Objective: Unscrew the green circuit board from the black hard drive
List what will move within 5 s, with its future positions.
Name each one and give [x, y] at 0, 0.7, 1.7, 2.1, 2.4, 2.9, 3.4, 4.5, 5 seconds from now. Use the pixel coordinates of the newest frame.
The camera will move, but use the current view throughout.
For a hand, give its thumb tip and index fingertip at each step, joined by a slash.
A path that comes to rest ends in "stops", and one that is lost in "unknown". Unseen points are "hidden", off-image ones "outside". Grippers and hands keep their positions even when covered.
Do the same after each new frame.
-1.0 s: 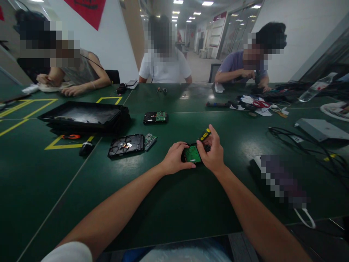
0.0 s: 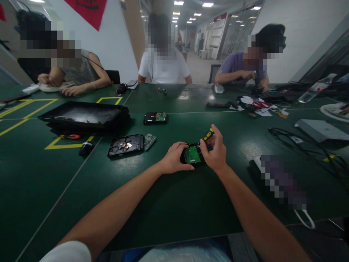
left hand: [193, 169]/[191, 147] [194, 168]/[191, 148] [193, 167]/[191, 148] [193, 168]/[190, 147] [194, 168]/[192, 145] [193, 167]/[192, 146] [193, 166]/[192, 146] [191, 155]/[188, 146] [194, 167]/[191, 147]
right hand: [202, 141]/[213, 125] [201, 141]/[212, 125] [196, 143]/[207, 127] [196, 143]/[206, 127] [197, 143]/[208, 126] stops

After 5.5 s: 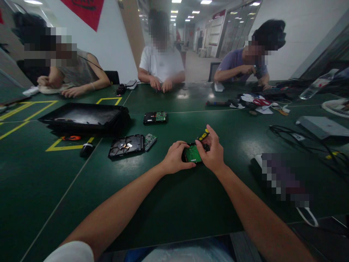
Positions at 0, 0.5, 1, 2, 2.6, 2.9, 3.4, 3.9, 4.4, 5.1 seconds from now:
right hand: [197, 142]/[208, 125] [197, 143]/[207, 125] [197, 144]/[206, 126] [196, 143]/[203, 126] stops

